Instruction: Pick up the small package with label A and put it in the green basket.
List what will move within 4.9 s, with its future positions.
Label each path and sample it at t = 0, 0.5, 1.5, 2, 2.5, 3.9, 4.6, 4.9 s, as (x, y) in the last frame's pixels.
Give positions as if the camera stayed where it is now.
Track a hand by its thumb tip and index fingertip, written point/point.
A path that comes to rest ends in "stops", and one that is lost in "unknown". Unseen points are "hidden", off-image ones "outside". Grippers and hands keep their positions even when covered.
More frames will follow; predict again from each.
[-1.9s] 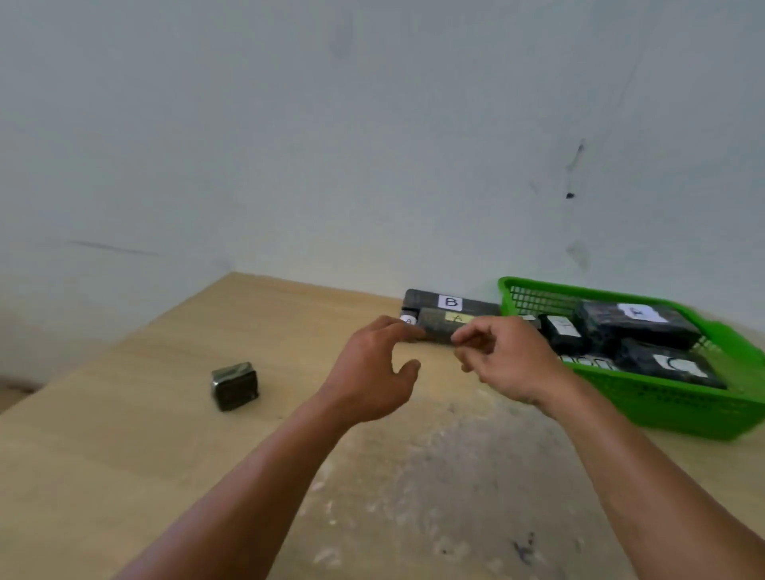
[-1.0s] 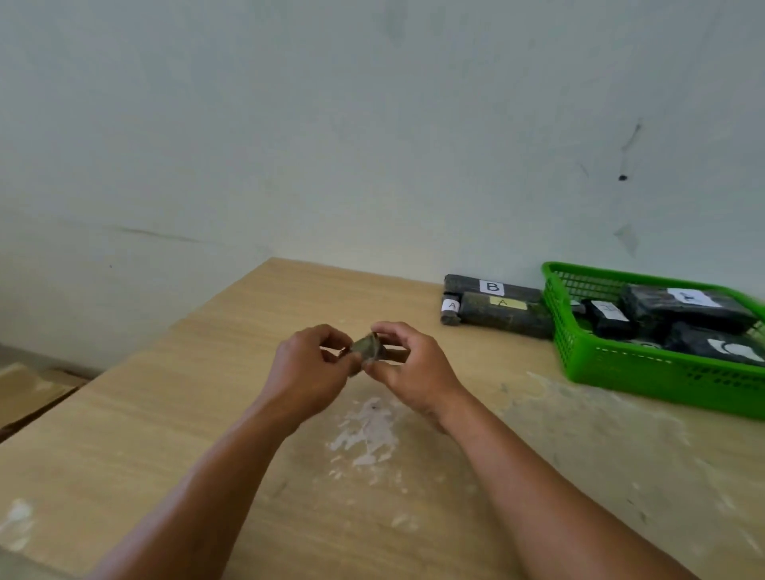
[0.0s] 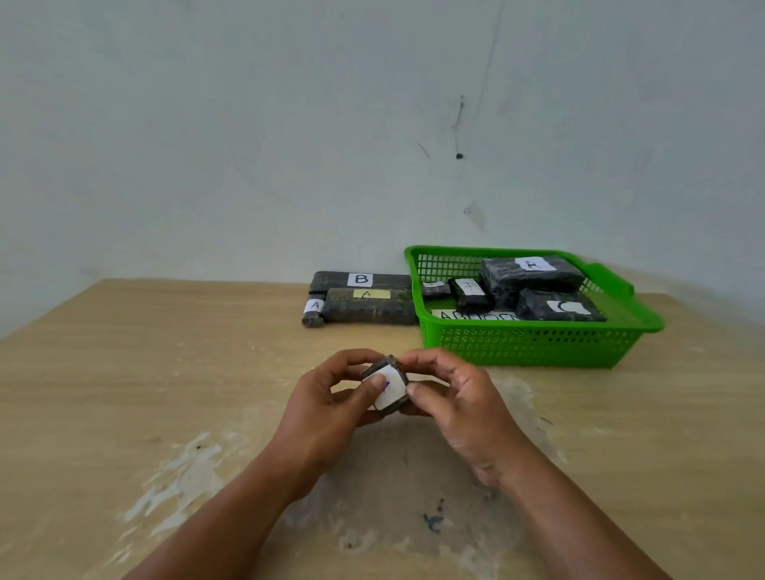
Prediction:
left hand: (379, 380)/(385, 364) (388, 385)/(375, 369) (388, 387)/(381, 370) (391, 386)/(384, 371) (385, 381)/(372, 375) (385, 380)/(382, 359) (376, 387)/(378, 370) (370, 376)/(384, 358)
right hand: (412, 388)/(400, 367) (405, 380)/(403, 366) (399, 385)/(398, 368) (401, 386)/(401, 371) (382, 398)/(396, 356) (401, 382)/(398, 361) stops

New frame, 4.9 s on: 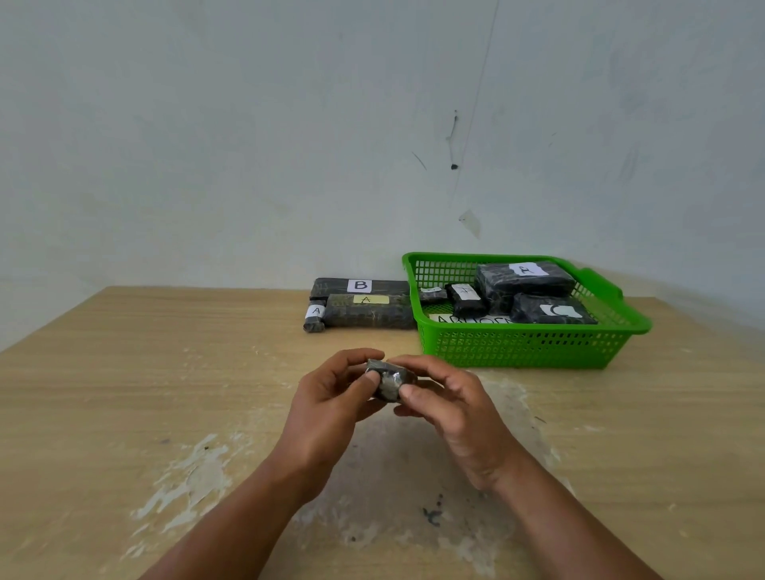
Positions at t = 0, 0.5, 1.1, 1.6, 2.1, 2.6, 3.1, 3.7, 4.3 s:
left hand: (371, 377)/(384, 360) (378, 381)/(376, 360) (381, 400)/(378, 375) (376, 382)/(376, 367) (386, 385)/(377, 349) (379, 377)/(381, 349) (381, 380)/(387, 360) (383, 386)/(379, 348) (381, 390)/(385, 361)
right hand: (401, 387)/(387, 364) (401, 391)/(392, 369) (408, 373)/(408, 343) (403, 383)/(394, 368) (402, 389)/(394, 366) (408, 381)/(394, 389) (406, 375)/(396, 362) (402, 382)/(403, 373) (399, 384)/(401, 370)

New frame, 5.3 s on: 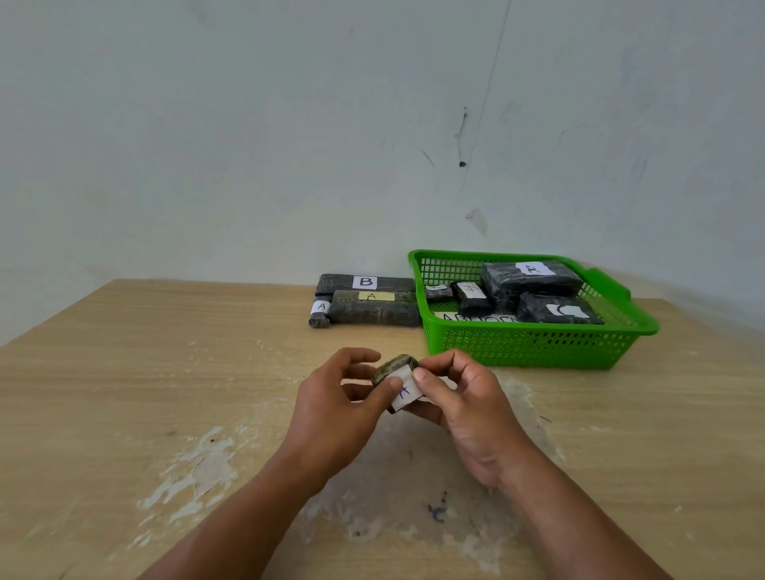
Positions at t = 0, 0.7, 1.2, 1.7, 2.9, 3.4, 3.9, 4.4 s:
left hand: (394, 379)/(381, 352) (395, 387)/(390, 355) (386, 385)/(392, 360) (393, 384)/(391, 361) (384, 386)/(387, 356) (394, 398)/(386, 352) (388, 394)/(391, 367) (391, 365)/(389, 352)
right hand: (413, 373)/(414, 371) (422, 366)/(409, 364) (403, 376)/(403, 360) (414, 377)/(412, 364) (412, 387)/(402, 361) (406, 391)/(404, 354) (408, 386)/(408, 369) (411, 390)/(410, 329)

